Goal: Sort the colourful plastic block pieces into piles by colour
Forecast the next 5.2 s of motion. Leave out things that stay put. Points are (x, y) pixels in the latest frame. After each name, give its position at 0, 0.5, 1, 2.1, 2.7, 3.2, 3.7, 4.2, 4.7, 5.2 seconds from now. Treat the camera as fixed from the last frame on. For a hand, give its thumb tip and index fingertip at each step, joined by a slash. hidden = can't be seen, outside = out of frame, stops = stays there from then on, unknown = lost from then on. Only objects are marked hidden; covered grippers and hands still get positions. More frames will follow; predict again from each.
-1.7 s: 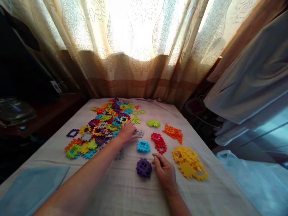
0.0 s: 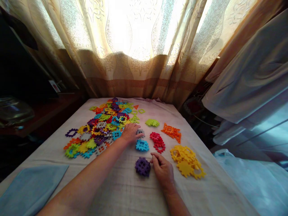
blue square block piece: (117, 135) (117, 135) (117, 135) (127, 135) (130, 135) (136, 139) (142, 144) (142, 147) stops
stack of purple block pieces: (143, 167) (143, 167) (143, 167) (143, 167) (143, 167) (143, 167) (143, 167) (143, 167) (143, 167) (151, 174)
left hand: (143, 134)/(140, 128) (118, 139)/(120, 139) (105, 139)/(106, 136) (122, 131)/(123, 130) (133, 135)/(135, 133) (125, 141)/(127, 143) (138, 137)/(140, 139) (126, 147)/(129, 147) (133, 165)/(138, 161) (145, 170)/(148, 166)

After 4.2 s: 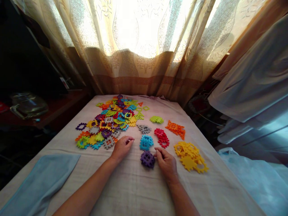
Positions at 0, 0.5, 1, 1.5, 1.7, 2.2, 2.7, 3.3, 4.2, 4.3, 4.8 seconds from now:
stack of purple block pieces: (148, 159) (148, 159) (155, 166) (158, 163) (163, 162) stops
grey square lattice piece: (109, 143) (109, 143) (109, 143) (109, 143) (109, 143) (109, 143) (109, 143) (120, 138) (140, 130) stops
left hand: (132, 141)/(134, 141) (138, 157)/(142, 154) (149, 162)/(153, 159) (155, 171)/(156, 159) (161, 168)/(162, 157) (129, 159)/(133, 153) (105, 149)/(103, 142) (118, 144)/(115, 136) (127, 143)/(130, 139) (121, 145)/(125, 140) (115, 147)/(115, 142)
right hand: (157, 151)/(153, 149) (155, 152)/(151, 149) (161, 151)/(157, 148) (164, 154)/(160, 152) (169, 153)/(166, 150) (167, 154)/(165, 150) (132, 159)/(128, 158) stops

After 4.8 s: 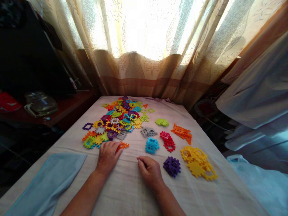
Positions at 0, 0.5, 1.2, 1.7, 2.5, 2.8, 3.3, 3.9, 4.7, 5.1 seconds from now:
orange triangle piece: (124, 145) (126, 145) (130, 145) (137, 144) stops
yellow triangle piece: hidden hidden hidden hidden hidden hidden (130, 143) (146, 145) (201, 154) hidden
left hand: (122, 148)/(121, 143) (123, 146)/(122, 142) (130, 149)/(127, 145) (133, 147)/(132, 143) (113, 132)/(112, 128) (114, 132)/(113, 132) (122, 145)/(122, 145) (126, 150)/(127, 150) (129, 154)/(129, 153) (127, 152)/(129, 152)
right hand: (141, 161)/(135, 160) (141, 161)/(136, 160) (141, 161)/(135, 160) (141, 161)/(135, 160) (140, 161)/(135, 160) (140, 161)/(135, 160) (142, 158)/(142, 147) (153, 151)/(150, 153) (207, 153)/(205, 154) (186, 147)/(184, 149)

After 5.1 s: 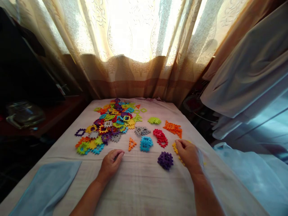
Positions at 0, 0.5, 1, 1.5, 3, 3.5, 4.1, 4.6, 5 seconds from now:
yellow square frame piece: (91, 129) (91, 129) (91, 128) (132, 146) hidden hidden hidden hidden hidden
purple square lattice piece: (107, 137) (107, 137) (107, 137) (107, 137) (107, 137) (105, 140) (140, 154) (156, 164) (155, 164)
left hand: (122, 153)/(123, 154) (100, 140)/(100, 138) (100, 130)/(98, 133) (128, 146)/(128, 148) (100, 150)/(102, 147) (104, 144)/(103, 138) (134, 151)/(135, 150) (152, 160)/(154, 156) (136, 160)/(139, 157)
right hand: (176, 141)/(174, 143) (157, 146)/(156, 147) (156, 145)/(155, 147) (144, 149)/(144, 141) (174, 142)/(173, 144) (171, 143)/(170, 145) (167, 142)/(164, 142) (173, 141)/(170, 142) (168, 144)/(166, 145)

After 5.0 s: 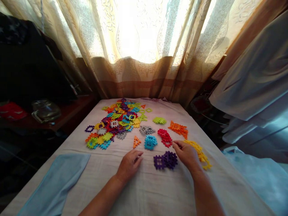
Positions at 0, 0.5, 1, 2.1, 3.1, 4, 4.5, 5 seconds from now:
purple round-holed frame piece: hidden hidden (154, 155) (166, 173) stops
purple plastic block piece: hidden hidden hidden hidden hidden (112, 141) (118, 145) (158, 161)
left hand: (141, 157)/(144, 154) (119, 133)/(121, 132) (152, 166)/(155, 162) (110, 138)/(111, 137) (115, 141)/(116, 139) (118, 150)/(120, 148) (115, 149)/(118, 145) (154, 164)/(156, 159)

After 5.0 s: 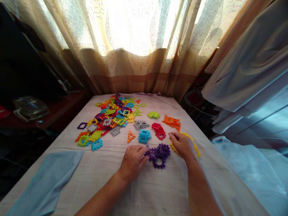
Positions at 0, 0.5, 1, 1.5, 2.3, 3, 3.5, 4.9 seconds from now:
grey square block piece: (115, 131) (115, 131) (115, 131) (115, 132) (127, 128) (138, 124) stops
light grey gear piece: (107, 122) (107, 122) (107, 122) (107, 122) (107, 122) (107, 122) (115, 120) (138, 123)
left hand: (147, 157)/(149, 151) (148, 157)/(150, 149) (100, 149)/(104, 145) (92, 147)/(96, 143) (93, 146)/(96, 143) (92, 146)/(96, 143) (93, 146)/(96, 143) (88, 146)/(91, 143)
right hand: (170, 134)/(168, 136) (169, 134)/(167, 136) (141, 144)/(139, 144) (112, 138)/(117, 132) unknown

